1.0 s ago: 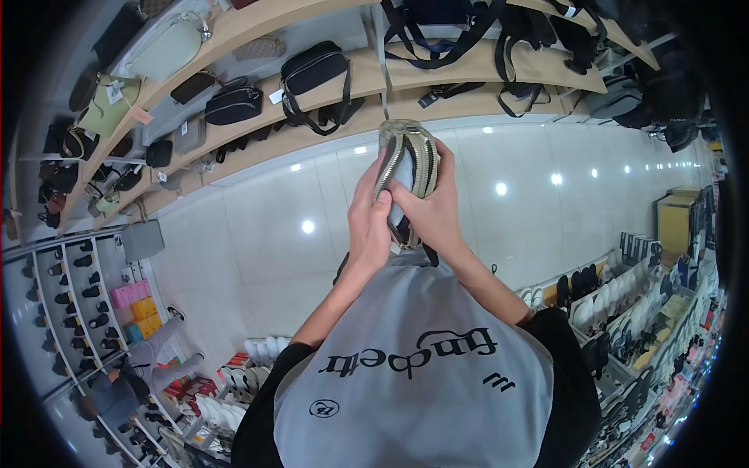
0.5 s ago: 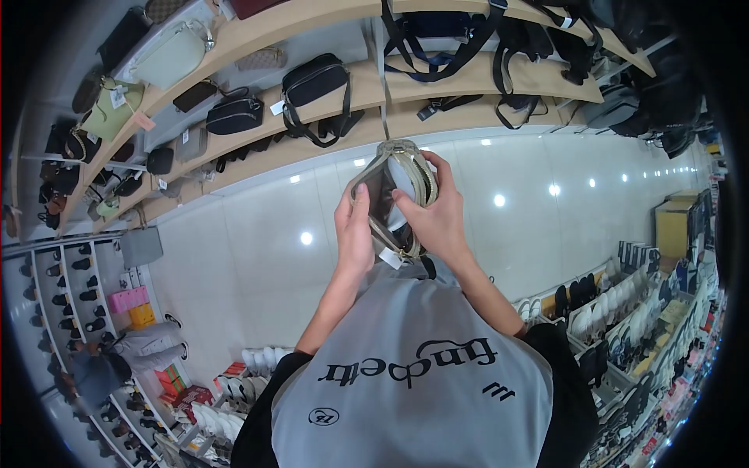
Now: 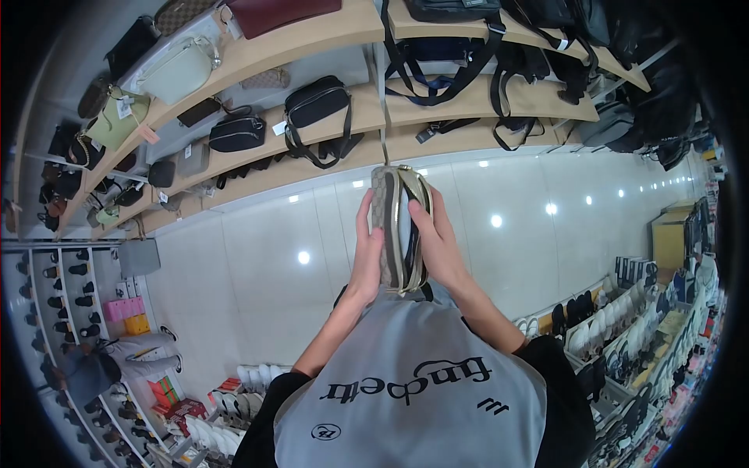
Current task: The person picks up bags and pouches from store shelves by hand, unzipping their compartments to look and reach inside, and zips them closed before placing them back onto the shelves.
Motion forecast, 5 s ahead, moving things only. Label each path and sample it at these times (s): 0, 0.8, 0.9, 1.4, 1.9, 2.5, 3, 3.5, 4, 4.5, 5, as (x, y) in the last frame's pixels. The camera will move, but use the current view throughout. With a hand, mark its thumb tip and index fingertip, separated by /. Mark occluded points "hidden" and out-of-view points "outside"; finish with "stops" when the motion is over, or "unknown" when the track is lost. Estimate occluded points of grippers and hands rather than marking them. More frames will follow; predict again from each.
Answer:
beige patterned zip pouch: (399, 228) (380, 224) (381, 223) (376, 219) (381, 210) (383, 214) (384, 212) (343, 199) (336, 200) (348, 209) (386, 242)
left hand: (371, 223)/(370, 195) (355, 211)/(385, 199) (352, 209)/(384, 199) (376, 214)/(392, 197) (358, 200)/(361, 186) (374, 215)/(350, 173) (387, 218)/(353, 170) (300, 201)/(357, 188) (291, 208)/(344, 186) (303, 209)/(336, 188) (357, 241)/(359, 201)
right hand: (411, 204)/(419, 182) (396, 213)/(400, 179) (397, 209)/(401, 181) (412, 198)/(408, 211) (385, 203)/(399, 170) (412, 196)/(406, 171) (411, 212)/(405, 178) (382, 243)/(387, 218) (381, 255)/(386, 252) (391, 274)/(406, 266) (427, 217)/(449, 213)

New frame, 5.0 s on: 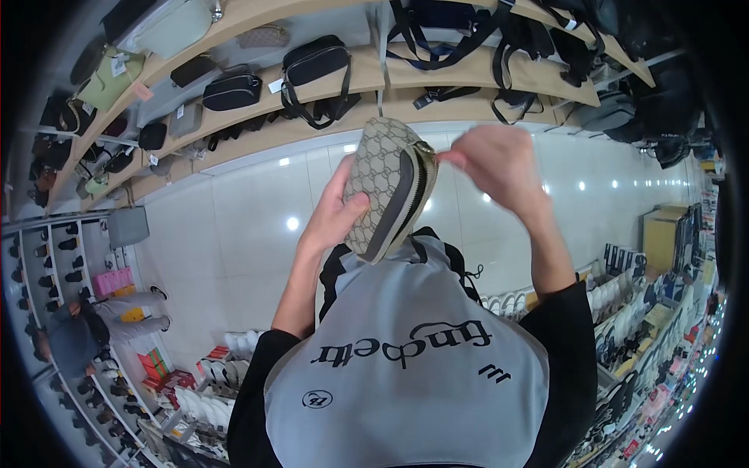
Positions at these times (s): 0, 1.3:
beige patterned zip pouch: (389, 187) (354, 163)
left hand: (359, 184)/(360, 148) (336, 156)/(333, 141)
right hand: (434, 161)/(456, 159) (403, 201)/(407, 198)

